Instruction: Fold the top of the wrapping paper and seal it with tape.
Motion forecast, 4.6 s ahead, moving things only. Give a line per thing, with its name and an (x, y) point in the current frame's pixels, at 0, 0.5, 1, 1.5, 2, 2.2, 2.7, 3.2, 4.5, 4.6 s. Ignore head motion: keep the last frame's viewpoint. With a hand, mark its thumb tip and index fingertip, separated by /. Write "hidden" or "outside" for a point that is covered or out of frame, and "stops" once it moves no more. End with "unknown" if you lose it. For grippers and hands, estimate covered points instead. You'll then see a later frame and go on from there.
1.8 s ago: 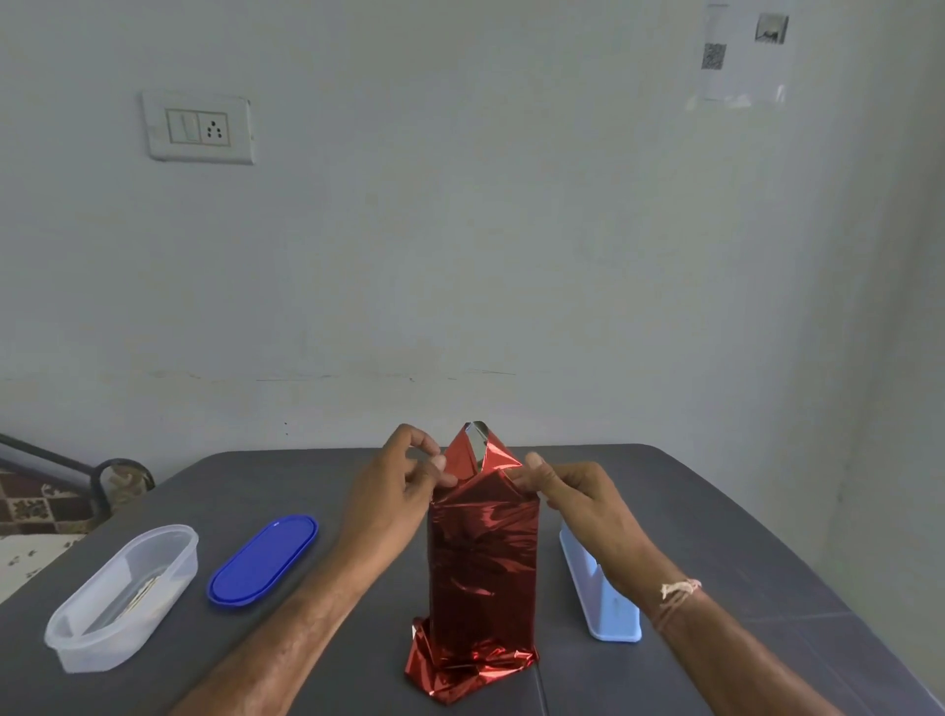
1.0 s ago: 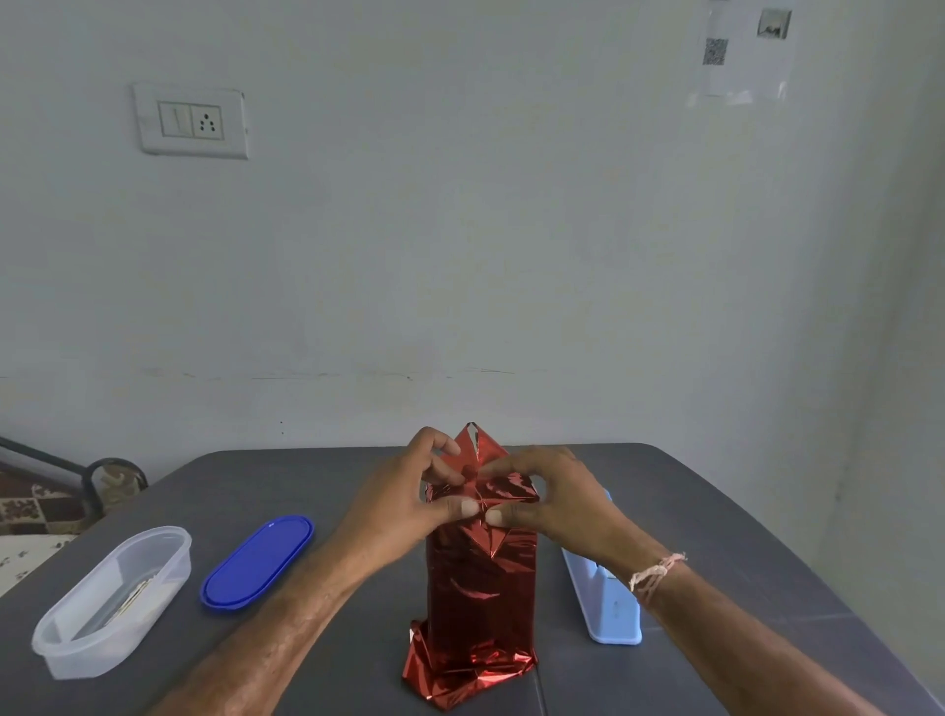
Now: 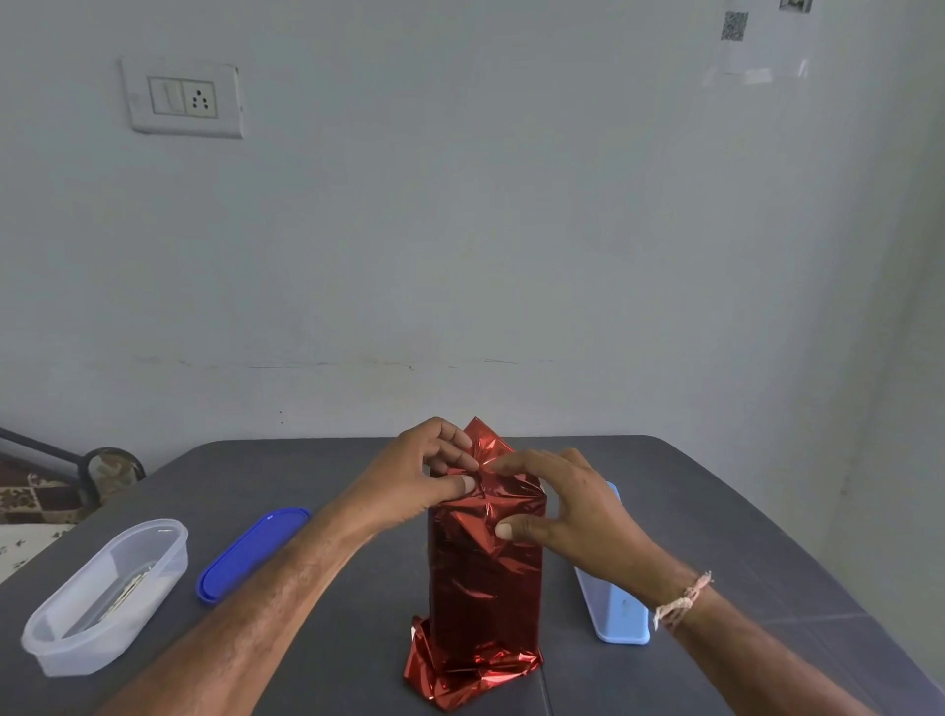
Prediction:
left hand: (473, 483)/(470, 449) (473, 485)/(470, 456) (478, 485)/(474, 467) (476, 485)/(477, 465) (478, 475)/(484, 461) (478, 479)/(475, 453) (478, 474)/(476, 467) (468, 454)/(488, 457) (477, 462)/(479, 452) (477, 463)/(480, 447)
right hand: (492, 529)/(493, 464) (494, 515)/(497, 462) (498, 522)/(507, 468) (493, 534)/(482, 476) (494, 554)/(479, 479) (494, 559)/(478, 480) (492, 569)/(478, 481) (489, 568)/(477, 481) (487, 575)/(482, 481) (488, 577)/(483, 482)

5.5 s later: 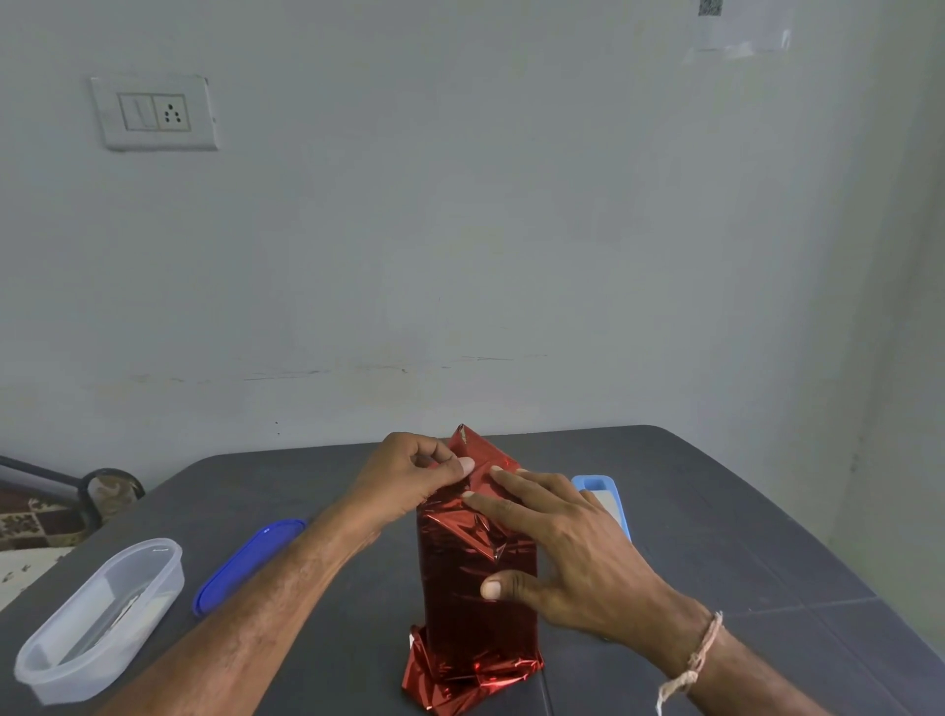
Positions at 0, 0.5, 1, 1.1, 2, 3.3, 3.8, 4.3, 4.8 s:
left hand: (476, 463)/(468, 475) (472, 480)/(462, 469) (483, 452)/(474, 475) (480, 464)/(471, 471) (478, 461)/(487, 471) (494, 515)/(485, 464) stops
right hand: (473, 587)/(467, 486) (473, 589)/(467, 486) (472, 587)/(466, 484) (472, 588)/(466, 485) (469, 587)/(464, 490) (496, 596)/(472, 521) (499, 508)/(492, 475) (507, 506)/(502, 474) (607, 519)/(617, 515)

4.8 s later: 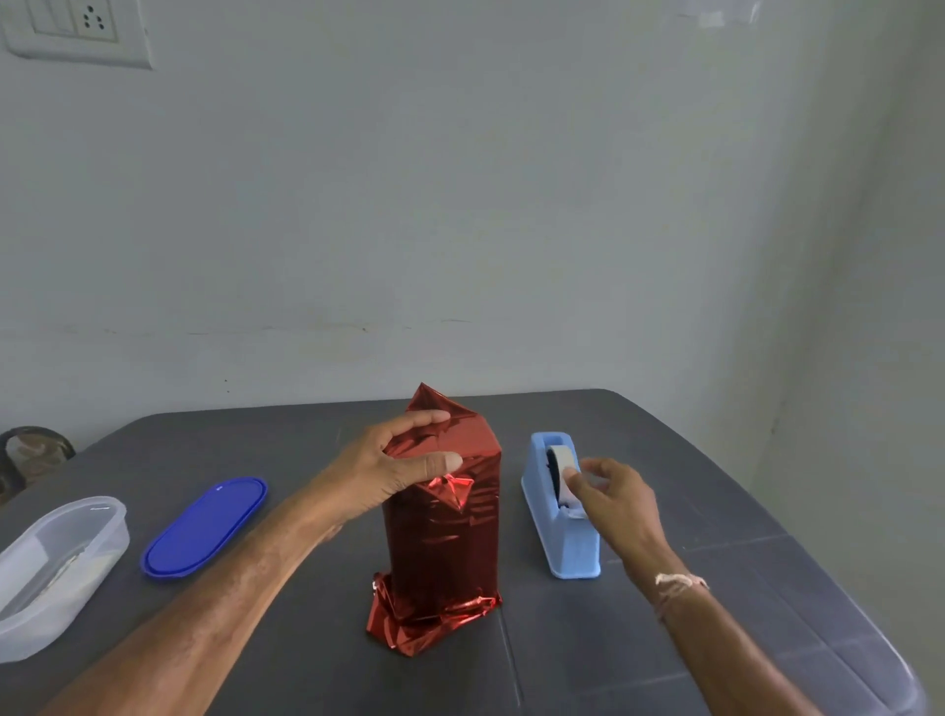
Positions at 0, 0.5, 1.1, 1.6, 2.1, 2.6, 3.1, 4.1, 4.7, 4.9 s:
piece of clear tape: hidden hidden hidden (584, 518) (584, 522) (585, 527) (584, 545) (437, 419) (448, 408) (448, 409)
left hand: (458, 461)/(455, 414) (456, 459)/(453, 413) (457, 457)/(451, 414) (456, 459)/(450, 414) (456, 462)/(452, 417) (464, 462)/(454, 417) (461, 463)/(453, 416) (459, 459)/(450, 412) (459, 458)/(441, 396) (460, 461)/(445, 406)
right hand: (568, 470)/(576, 467) (570, 500)/(584, 507) (576, 504)/(580, 510) (583, 520)/(584, 542) (583, 528)/(578, 542) (585, 531)/(580, 547) (582, 551)/(579, 570) (447, 419)/(453, 422) (459, 425)/(459, 415) (459, 423)/(460, 418)

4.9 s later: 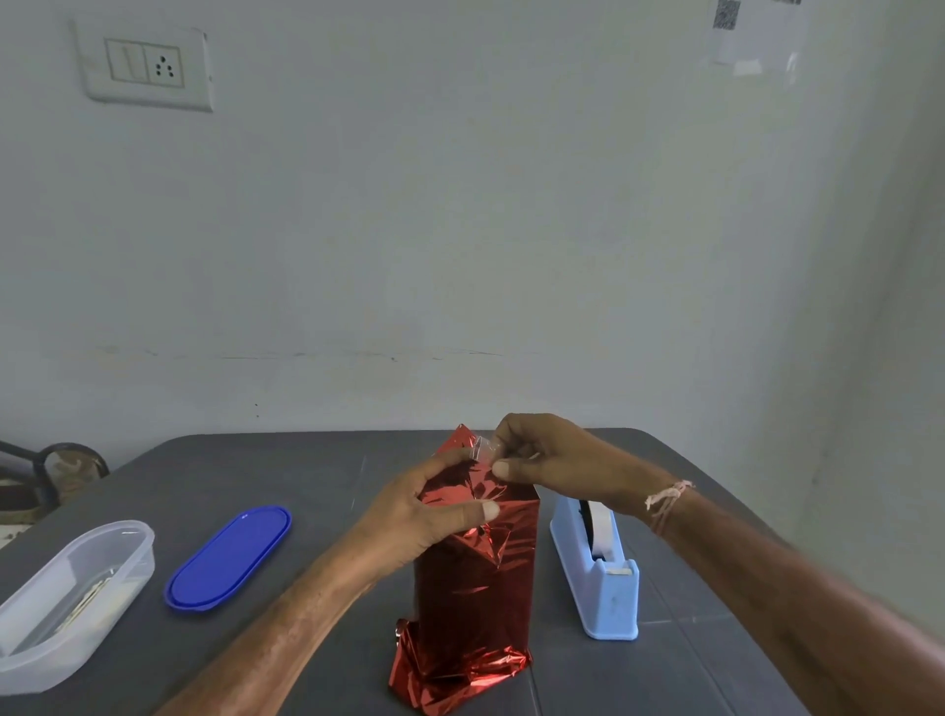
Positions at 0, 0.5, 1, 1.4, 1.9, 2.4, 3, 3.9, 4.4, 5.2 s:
piece of clear tape: (483, 450) (474, 467) (471, 469) (470, 472) (474, 472) (466, 475) (464, 477) hidden hidden hidden
left hand: (496, 508)/(480, 447) (494, 507)/(480, 452) (494, 513)/(487, 464) (495, 511)/(485, 461) (499, 511)/(486, 457) (495, 507)/(483, 449) (494, 509)/(484, 453) (501, 508)/(484, 451) (504, 509)/(488, 452) (475, 534)/(455, 460)
right hand: (495, 467)/(495, 461) (482, 467)/(486, 471) (478, 476)/(481, 476) (477, 479)/(478, 476) (477, 477)/(479, 460) (475, 468)/(482, 461) (473, 473)/(483, 459) (448, 468)/(480, 458) (445, 475)/(474, 452) (508, 559)/(498, 484)

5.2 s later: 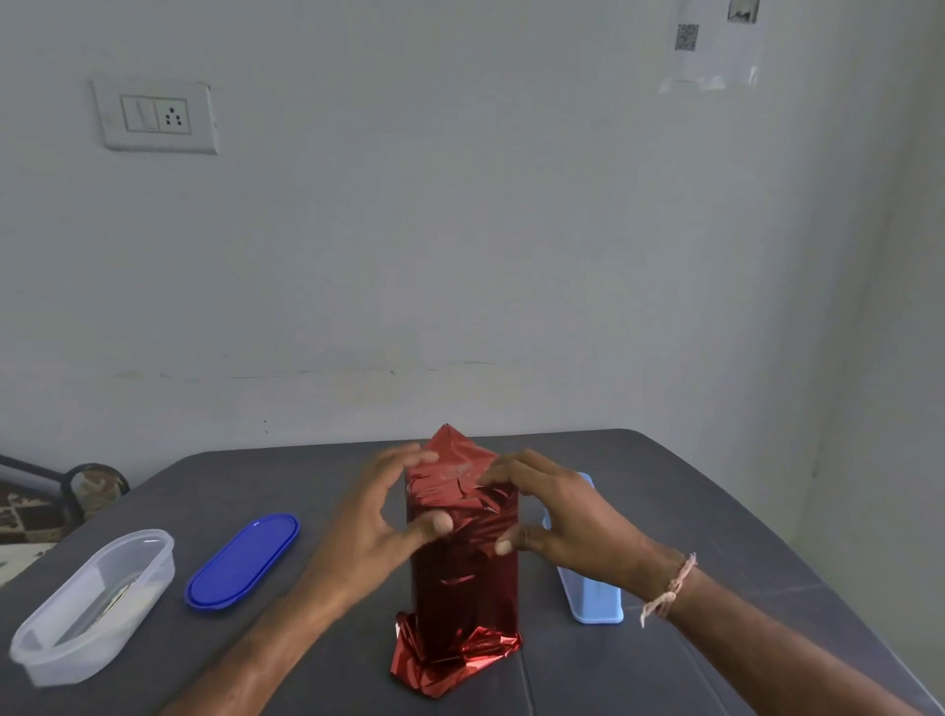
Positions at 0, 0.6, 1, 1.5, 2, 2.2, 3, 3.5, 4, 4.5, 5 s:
left hand: (453, 518)/(439, 457) (451, 488)/(444, 488) (451, 473)/(446, 482) (450, 469)/(444, 454) (460, 449)/(454, 461) (458, 456)/(458, 461) (473, 473)/(452, 454) (452, 439)/(454, 455) (454, 447)/(425, 441) (452, 462)/(450, 468) (451, 468)/(446, 464)
right hand: (487, 542)/(479, 477) (481, 484)/(490, 477) (480, 470)/(493, 467) (480, 463)/(486, 470) (480, 459)/(484, 469) (478, 454)/(482, 466) (477, 463)/(480, 462) (465, 457)/(473, 465) (467, 452)/(469, 462) (478, 442)/(479, 449) (467, 457)/(473, 467)

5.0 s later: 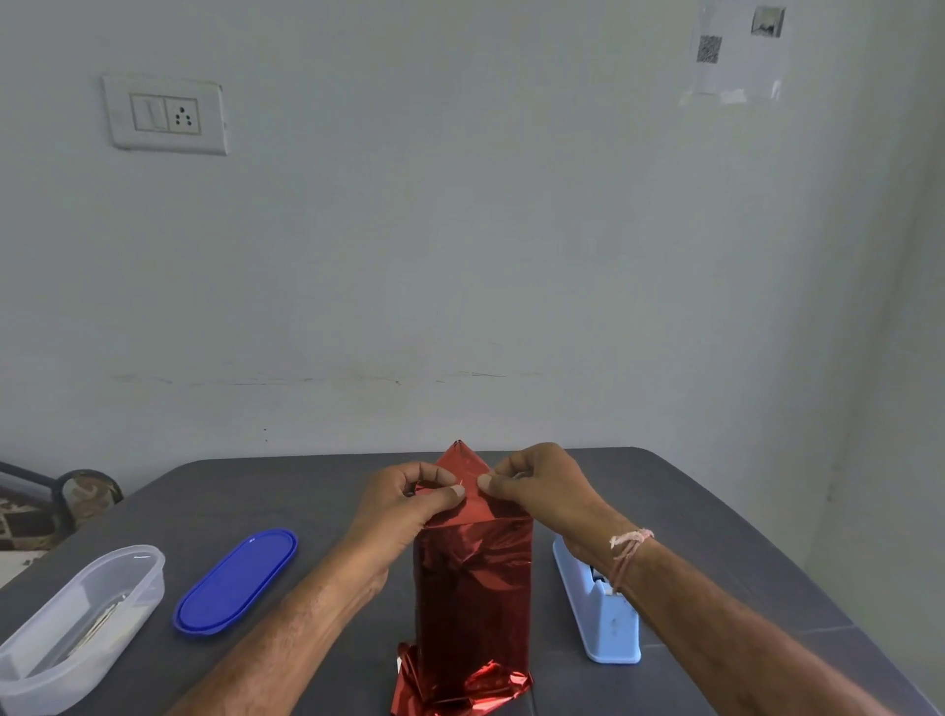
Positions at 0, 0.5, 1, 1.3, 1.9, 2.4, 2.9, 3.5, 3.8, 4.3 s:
left hand: (462, 494)/(457, 489) (478, 476)/(444, 466) (476, 484)/(462, 499) (472, 486)/(459, 497) stops
right hand: (479, 481)/(485, 492) (480, 484)/(481, 488) (492, 478)/(491, 470) (505, 497)/(500, 472) (471, 464)/(477, 484) (442, 451)/(450, 470) (570, 505)/(566, 509) (603, 571)/(620, 583) (605, 564)/(619, 569) (613, 584)/(619, 597)

